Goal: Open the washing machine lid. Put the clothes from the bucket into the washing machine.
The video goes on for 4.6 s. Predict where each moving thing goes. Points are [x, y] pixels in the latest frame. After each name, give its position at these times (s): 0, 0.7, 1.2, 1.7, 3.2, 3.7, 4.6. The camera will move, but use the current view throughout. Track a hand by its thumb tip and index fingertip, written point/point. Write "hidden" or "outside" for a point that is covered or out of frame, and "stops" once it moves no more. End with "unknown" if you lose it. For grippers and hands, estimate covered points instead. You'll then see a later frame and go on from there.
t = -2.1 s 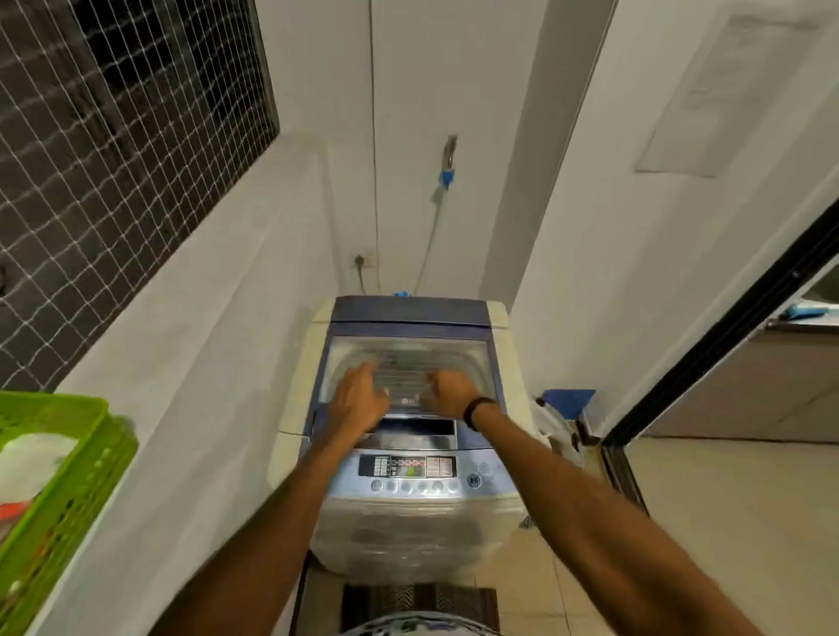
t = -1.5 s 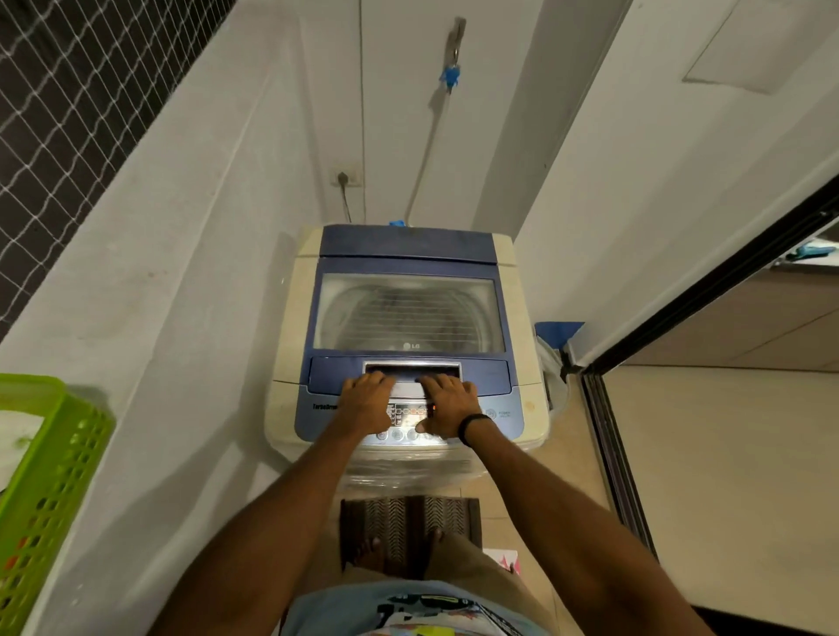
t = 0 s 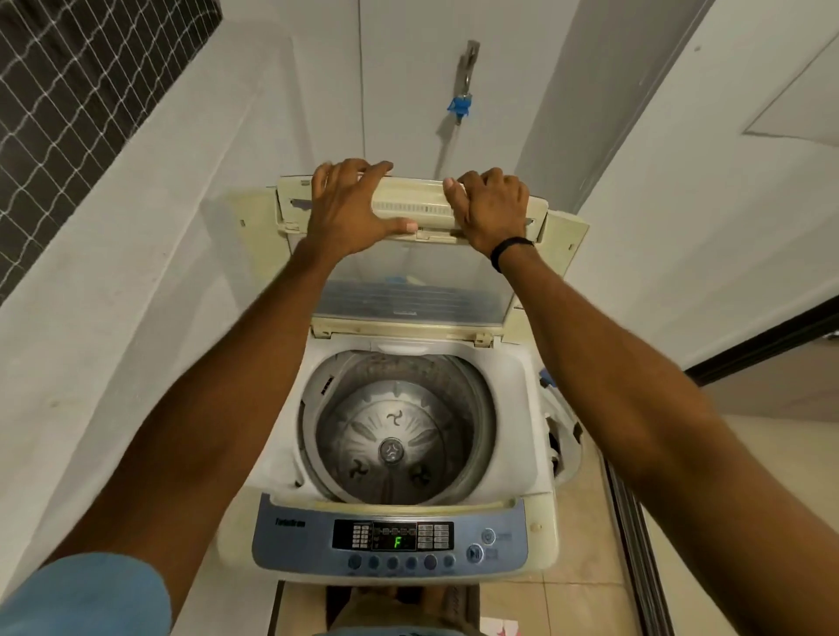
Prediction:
washing machine lid: [412, 256] [403, 262] [396, 271] stops
white garment with metal buttons: hidden hidden hidden [598, 394] [624, 382] [419, 415] hidden
left hand: [414, 225]/[385, 169] [417, 249]/[379, 191] [514, 416]/[507, 396] [621, 443]/[609, 430] [565, 371]/[573, 360] [399, 400]/[386, 403] [543, 444]/[533, 442]
right hand: [455, 181]/[465, 191] [459, 202]/[474, 188] [577, 396]/[570, 407] [586, 460]/[585, 471] [596, 395]/[582, 378] [428, 400]/[434, 389] [544, 443]/[546, 446]

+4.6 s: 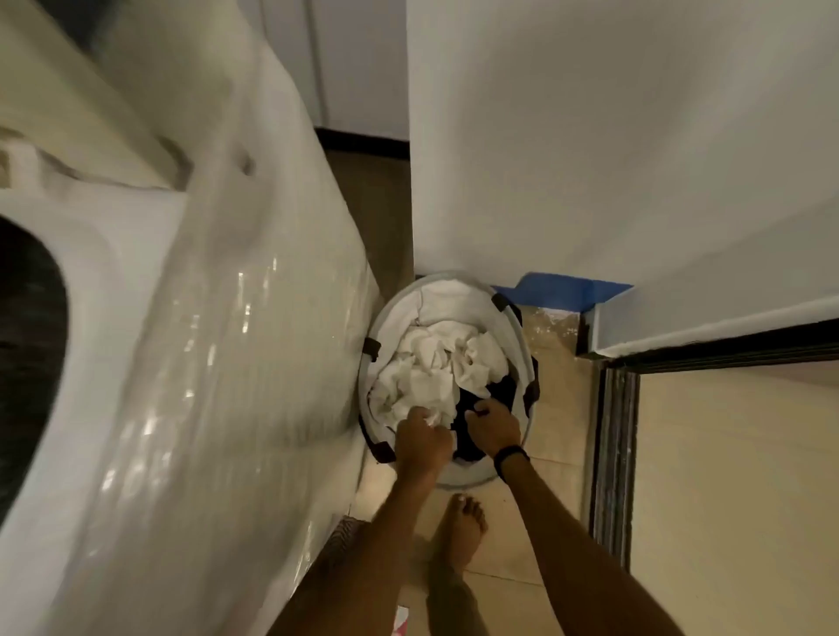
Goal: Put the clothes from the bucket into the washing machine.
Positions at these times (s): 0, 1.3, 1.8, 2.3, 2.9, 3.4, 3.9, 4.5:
white cloth: [433, 371] outside outside [49, 385] stops
large white cloth: hidden hidden [437, 369] [437, 369] [437, 369] [431, 368] [455, 392] [488, 573]

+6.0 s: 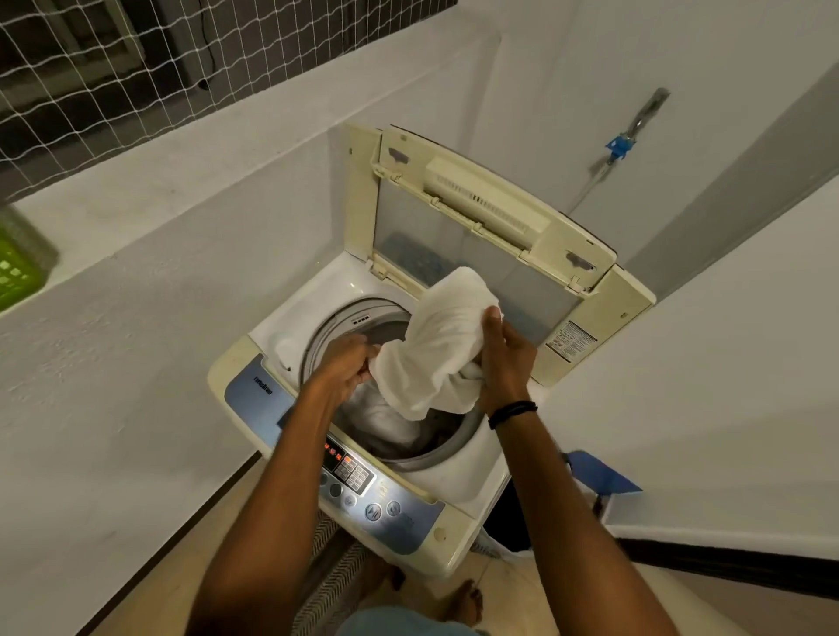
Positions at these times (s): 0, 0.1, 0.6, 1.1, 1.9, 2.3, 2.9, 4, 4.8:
large white cloth: [435, 344] [419, 352] [390, 399] [390, 399] [390, 399] [390, 399] hidden hidden hidden
black garment: [509, 525] [509, 525] [509, 525] [509, 525] [570, 526] [613, 527] [420, 379] hidden [374, 386]
bunch of blue, navy and grey clothes: hidden hidden hidden hidden hidden [556, 481] hidden [498, 499] [571, 515]
left hand: [377, 355]/[377, 347] [376, 361]/[371, 361] [474, 416]/[474, 406] [539, 504]/[537, 502] unknown
right hand: [489, 308]/[470, 323] [468, 321]/[452, 332] [537, 441]/[527, 449] [549, 530]/[557, 539] unknown

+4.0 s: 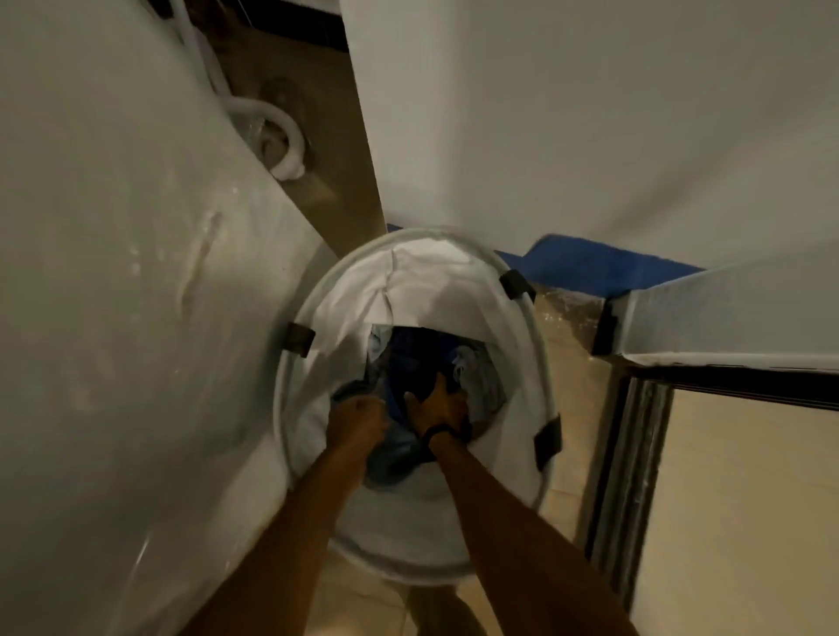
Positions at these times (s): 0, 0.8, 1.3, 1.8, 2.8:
bunch of blue, navy and grey clothes: [417, 387] [520, 478] hidden hidden hidden
left hand: [378, 409]/[386, 414] [462, 544]/[493, 521] unknown
right hand: [410, 396]/[439, 382] [718, 538]/[645, 481] unknown

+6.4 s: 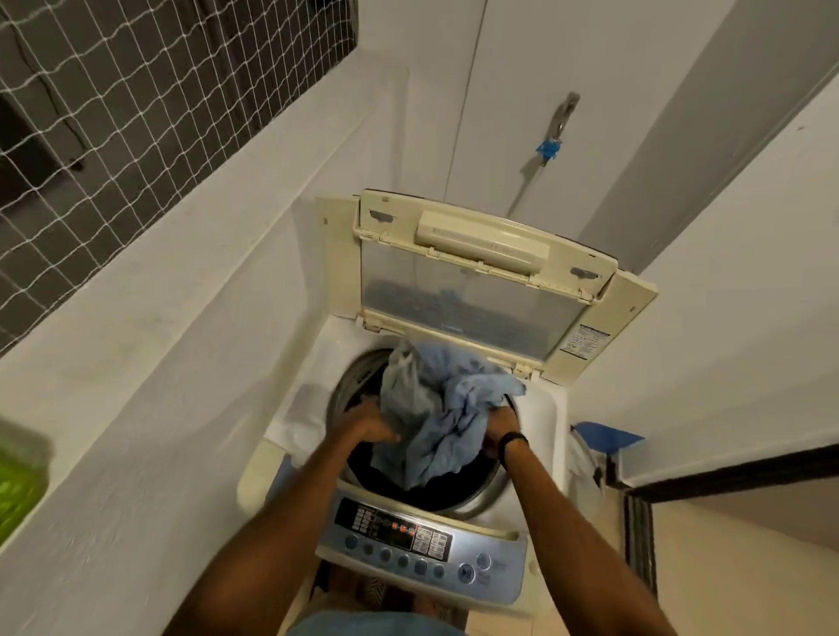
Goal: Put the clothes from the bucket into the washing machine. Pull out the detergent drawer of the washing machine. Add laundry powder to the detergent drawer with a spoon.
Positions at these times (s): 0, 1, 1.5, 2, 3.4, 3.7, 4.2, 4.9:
bunch of light blue and grey clothes: [439, 413] [406, 435] stops
left hand: [408, 437]/[382, 419] [420, 356]/[420, 361] [428, 349]/[433, 358] [429, 348]/[430, 347] [423, 374]/[414, 377] [412, 371]/[394, 377] [338, 394]/[315, 391] outside
right hand: [474, 414]/[480, 413] [456, 367]/[445, 371] [458, 362]/[453, 367] [456, 361]/[451, 360] [451, 384]/[451, 392] [447, 385]/[447, 394] [391, 384]/[392, 383] outside

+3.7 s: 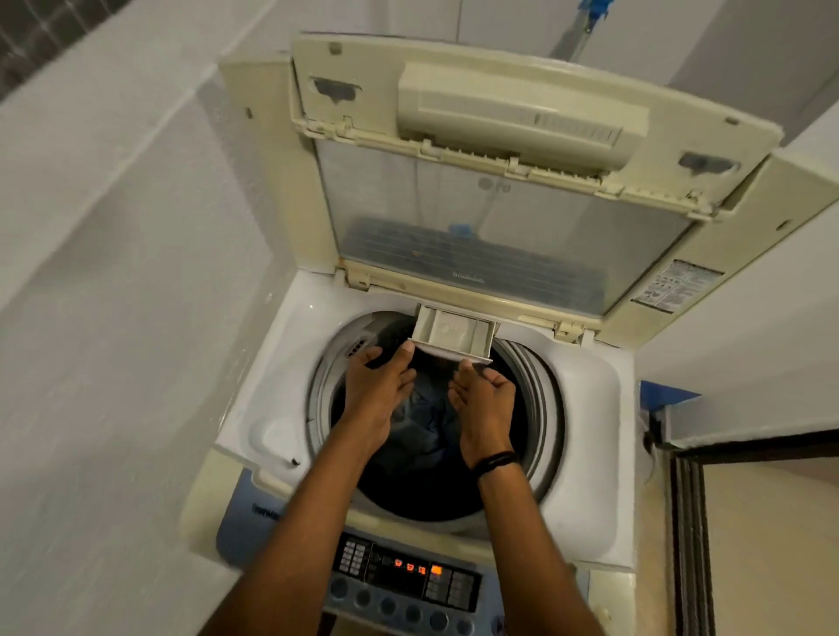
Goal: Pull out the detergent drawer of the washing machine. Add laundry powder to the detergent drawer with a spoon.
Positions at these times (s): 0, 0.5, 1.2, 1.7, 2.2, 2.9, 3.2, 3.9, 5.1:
left hand: [414, 343]/[391, 351] [247, 424]/[217, 411] unknown
right hand: [464, 359]/[465, 370] [368, 380]/[368, 381] unknown

